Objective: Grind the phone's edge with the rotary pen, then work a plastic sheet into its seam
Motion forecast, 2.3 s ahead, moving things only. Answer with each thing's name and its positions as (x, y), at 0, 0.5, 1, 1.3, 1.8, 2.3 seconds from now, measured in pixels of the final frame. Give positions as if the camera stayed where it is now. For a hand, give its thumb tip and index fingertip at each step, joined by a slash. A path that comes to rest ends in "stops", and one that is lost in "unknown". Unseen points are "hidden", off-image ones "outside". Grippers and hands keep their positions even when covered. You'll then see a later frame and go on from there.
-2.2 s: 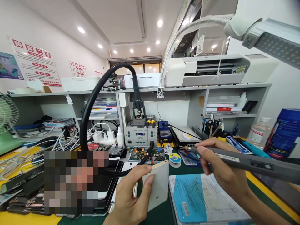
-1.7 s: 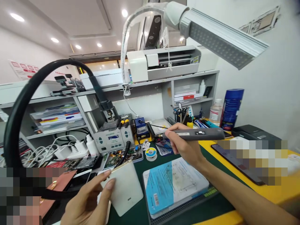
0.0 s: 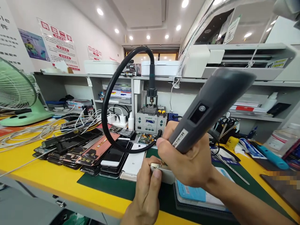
gray rotary grinding pen: (202, 119) (204, 124) (200, 122) (202, 119) (199, 120) (209, 127)

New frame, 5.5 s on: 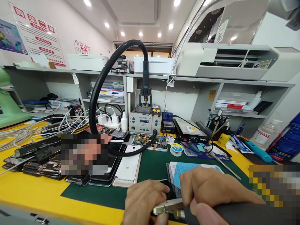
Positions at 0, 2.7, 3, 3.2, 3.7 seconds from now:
white and gold smartphone: (168, 201) (170, 202) (170, 201) (165, 194) (163, 186)
gray rotary grinding pen: (234, 214) hidden hidden (254, 186) (237, 174)
left hand: (170, 210)/(169, 203) (173, 212)/(170, 204) (169, 211)/(169, 202) (160, 199)/(162, 187) (151, 190)/(155, 174)

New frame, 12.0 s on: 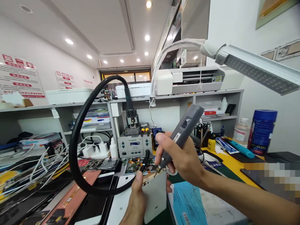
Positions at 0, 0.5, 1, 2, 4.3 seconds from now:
white and gold smartphone: (155, 196) (155, 195) (155, 194) (152, 186) hidden
gray rotary grinding pen: (180, 136) (178, 137) (175, 139) (185, 188) hidden
right hand: (156, 135)/(159, 159) (153, 138)/(157, 158) (147, 149)/(154, 158) (156, 178)/(156, 190) unknown

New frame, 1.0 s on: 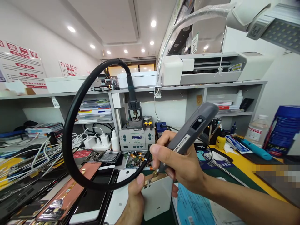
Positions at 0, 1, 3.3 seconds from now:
white and gold smartphone: (157, 196) (154, 187) hidden
gray rotary grinding pen: (187, 136) (204, 205) hidden
right hand: (151, 146)/(159, 158) (162, 185)/(162, 202) unknown

